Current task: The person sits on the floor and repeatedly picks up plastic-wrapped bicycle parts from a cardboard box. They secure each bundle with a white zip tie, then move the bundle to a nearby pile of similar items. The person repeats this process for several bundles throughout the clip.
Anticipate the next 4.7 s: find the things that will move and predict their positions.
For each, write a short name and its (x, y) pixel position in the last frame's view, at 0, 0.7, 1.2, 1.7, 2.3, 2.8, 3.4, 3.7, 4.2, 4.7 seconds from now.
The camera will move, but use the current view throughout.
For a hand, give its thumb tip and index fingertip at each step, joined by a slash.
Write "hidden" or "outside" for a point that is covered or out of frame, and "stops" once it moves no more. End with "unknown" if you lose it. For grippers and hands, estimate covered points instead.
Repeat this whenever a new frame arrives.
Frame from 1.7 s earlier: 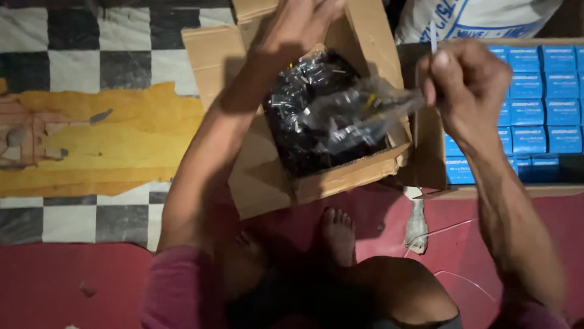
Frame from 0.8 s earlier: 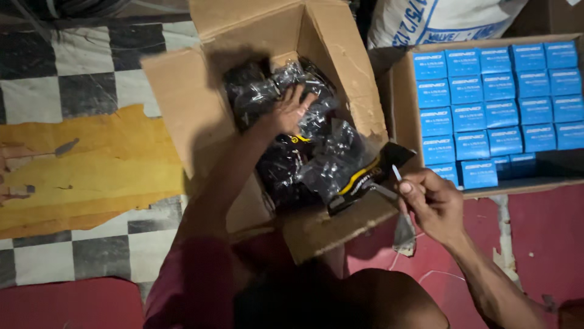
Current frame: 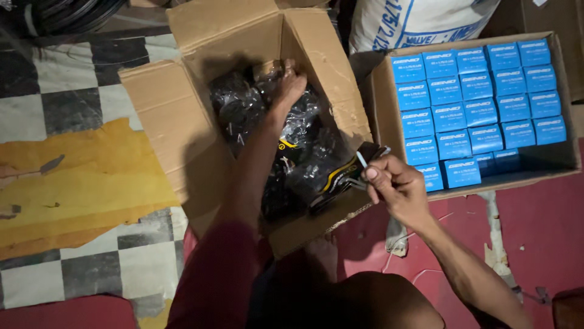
white zip tie: (362, 162) (364, 154) (324, 97) (281, 74) (282, 102) (284, 104) (282, 106) (280, 107) (276, 107) (273, 112)
plastic-wrapped black bicycle part: (321, 171) (324, 170) (316, 173) (288, 162) (294, 169) (290, 173) (291, 175) (292, 175) (292, 174) (287, 171)
plastic-wrapped black bicycle part: (274, 87) (284, 98) (279, 96) (260, 123) (278, 134) (277, 142) (281, 146) (282, 148) (280, 147) (276, 147)
left hand: (304, 75)/(288, 58) (299, 80)/(293, 70) (270, 67)/(264, 53) (265, 83)/(268, 92) (277, 102)/(276, 90) (278, 109)/(276, 101) (273, 108)/(270, 105) (273, 112)/(271, 108) (271, 113)/(267, 110) (268, 112)/(268, 104)
right hand: (371, 172)/(367, 176) (374, 164)/(370, 171) (332, 106)/(331, 115) (286, 87)/(283, 93) (290, 104)/(290, 110) (293, 111)/(299, 122) (294, 111)/(291, 114) (290, 115)/(290, 119) (285, 113)/(285, 117) (281, 117)/(280, 120)

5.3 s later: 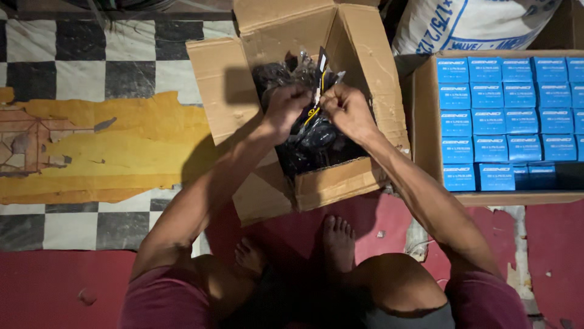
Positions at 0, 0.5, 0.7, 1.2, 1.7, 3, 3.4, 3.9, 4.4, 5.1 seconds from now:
white zip tie: (318, 95) (321, 95) (320, 96) (386, 90) (382, 129) (333, 69) (334, 77) (335, 95) (333, 96) (329, 103)
plastic-wrapped black bicycle part: (324, 153) (324, 152) (326, 151) (350, 144) (348, 157) (333, 147) (340, 148) (339, 150) (335, 155) (333, 156)
plastic-wrapped black bicycle part: (317, 126) (318, 127) (317, 125) (337, 146) (337, 149) hidden hidden hidden hidden hidden
plastic-wrapped black bicycle part: hidden hidden hidden (306, 88) (311, 98) (319, 102) (327, 107) (329, 115) (326, 108) (331, 108)
left hand: (311, 96)/(314, 97) (315, 95)/(313, 101) (312, 83)/(313, 84) (393, 69)/(394, 61) (313, 87)/(311, 80) (327, 73)/(321, 82) (326, 79)/(331, 87) (328, 100)/(326, 96) (320, 103)/(320, 87) (325, 105)/(320, 100)
right hand: (325, 102)/(325, 107) (325, 100)/(326, 107) (329, 90)/(331, 97) (388, 92)/(382, 93) (390, 140)/(386, 148) (335, 72)/(335, 81) (339, 81)/(336, 84) (341, 86)/(340, 96) (340, 102)/(338, 105) (336, 106)/(338, 110)

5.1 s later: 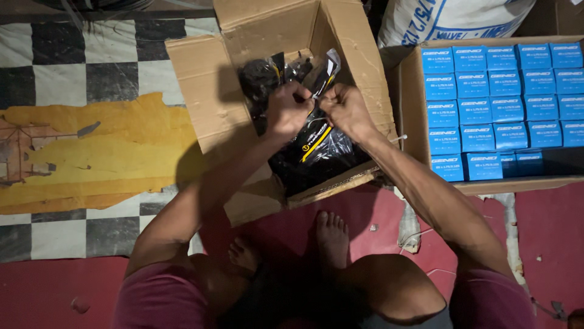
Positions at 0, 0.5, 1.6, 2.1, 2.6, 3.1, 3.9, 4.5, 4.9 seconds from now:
white zip tie: (315, 98) (314, 101) (317, 98) (372, 97) (391, 143) (420, 158) (326, 57) (301, 78) (297, 81)
plastic-wrapped black bicycle part: (321, 151) (321, 151) (323, 154) (334, 160) (332, 143) (340, 151) (323, 148) stops
plastic-wrapped black bicycle part: (318, 102) (317, 101) (314, 113) (320, 140) (326, 131) (333, 140) hidden hidden hidden
plastic-wrapped black bicycle part: hidden hidden hidden hidden (286, 132) (289, 138) (280, 79) (287, 94) (289, 100)
left hand: (311, 100)/(306, 95) (310, 101)/(307, 96) (315, 87)/(314, 83) (373, 79)/(365, 75) (292, 110)/(301, 99) (303, 111)/(298, 114) (266, 55)/(265, 49) (283, 85)/(286, 84) (286, 90)/(295, 95)
right hand: (322, 100)/(324, 104) (320, 99)/(322, 103) (323, 101)/(326, 101) (372, 113)/(366, 116) (393, 155)/(386, 157) (422, 169)/(414, 171) (336, 76)/(332, 80) (306, 82)/(306, 87) (302, 86)/(302, 90)

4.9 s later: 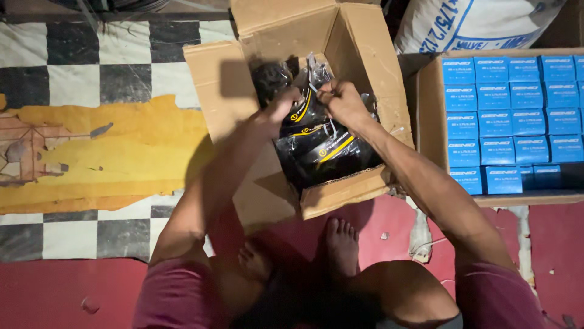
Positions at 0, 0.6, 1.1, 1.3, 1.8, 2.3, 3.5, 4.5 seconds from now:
white zip tie: (315, 89) (311, 98) (303, 103) (302, 107) (302, 110) (303, 110) (371, 127) (358, 79)
plastic-wrapped black bicycle part: (338, 154) (339, 155) (338, 156) (338, 156) (338, 154) (338, 154) (347, 153) (338, 110)
plastic-wrapped black bicycle part: (306, 108) (304, 103) (306, 118) (307, 121) (307, 128) (309, 130) (326, 101) (314, 115)
left hand: (302, 97)/(312, 102) (296, 101)/(291, 94) (297, 106)/(292, 99) (299, 110)/(292, 103) (300, 115)/(293, 112) (300, 117)/(295, 114) (312, 87)/(313, 79) (309, 49)/(312, 56)
right hand: (319, 94)/(319, 98) (317, 104)/(318, 108) (312, 105)/(315, 111) (311, 110)/(314, 113) (307, 111)/(308, 114) (306, 114)/(307, 116) (377, 134)/(374, 136) (375, 75)/(380, 78)

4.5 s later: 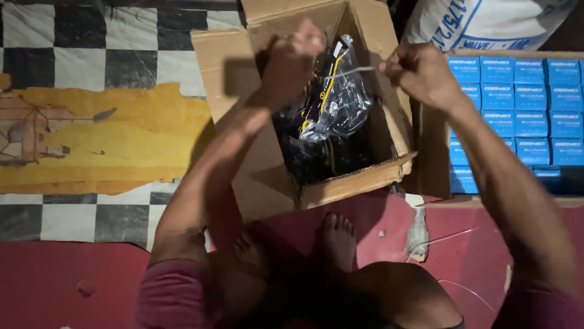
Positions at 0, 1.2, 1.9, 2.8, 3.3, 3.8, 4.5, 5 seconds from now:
white zip tie: (363, 69) (330, 18) (320, 25) (462, 12) (519, 37) outside (339, 92) (312, 61)
plastic-wrapped black bicycle part: (342, 101) (339, 105) (345, 106) (337, 51) (435, 92) (437, 69) (333, 128) (326, 120)
plastic-wrapped black bicycle part: (318, 105) (316, 94) (325, 98) (397, 99) (479, 150) (459, 135) hidden hidden
plastic-wrapped black bicycle part: hidden hidden hidden (291, 110) (316, 104) (323, 93) (289, 61) (289, 58)
left hand: (316, 36)/(319, 45) (313, 98)/(307, 97) (314, 52)/(310, 57) (285, 60)/(281, 57) (319, 66)/(312, 73) (319, 74)/(315, 65) (280, 52)/(278, 39) (293, 47)/(293, 38)
right hand: (381, 66)/(386, 70) (330, 24)/(330, 27) (325, 34)/(328, 41) outside (564, 111)/(557, 120) outside/(573, 121) (347, 56)/(346, 61) (313, 62)/(316, 68)

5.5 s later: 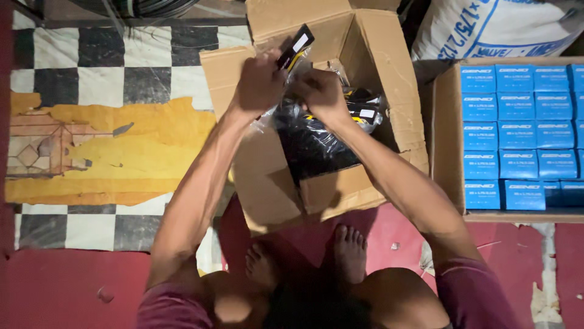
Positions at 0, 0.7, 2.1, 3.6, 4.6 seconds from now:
plastic-wrapped black bicycle part: (338, 126) (348, 119) (354, 110) (345, 133) (338, 127)
plastic-wrapped black bicycle part: (287, 73) (291, 92) (292, 106) (314, 121) (307, 119)
left hand: (280, 72)/(281, 60) (281, 84)/(289, 73) (274, 88)/(275, 80) (330, 86)/(332, 64) (315, 81)/(323, 59)
right hand: (295, 85)/(294, 92) (291, 94)/(285, 95) (304, 97)/(299, 87) (336, 104)/(328, 102) (346, 74)/(344, 69)

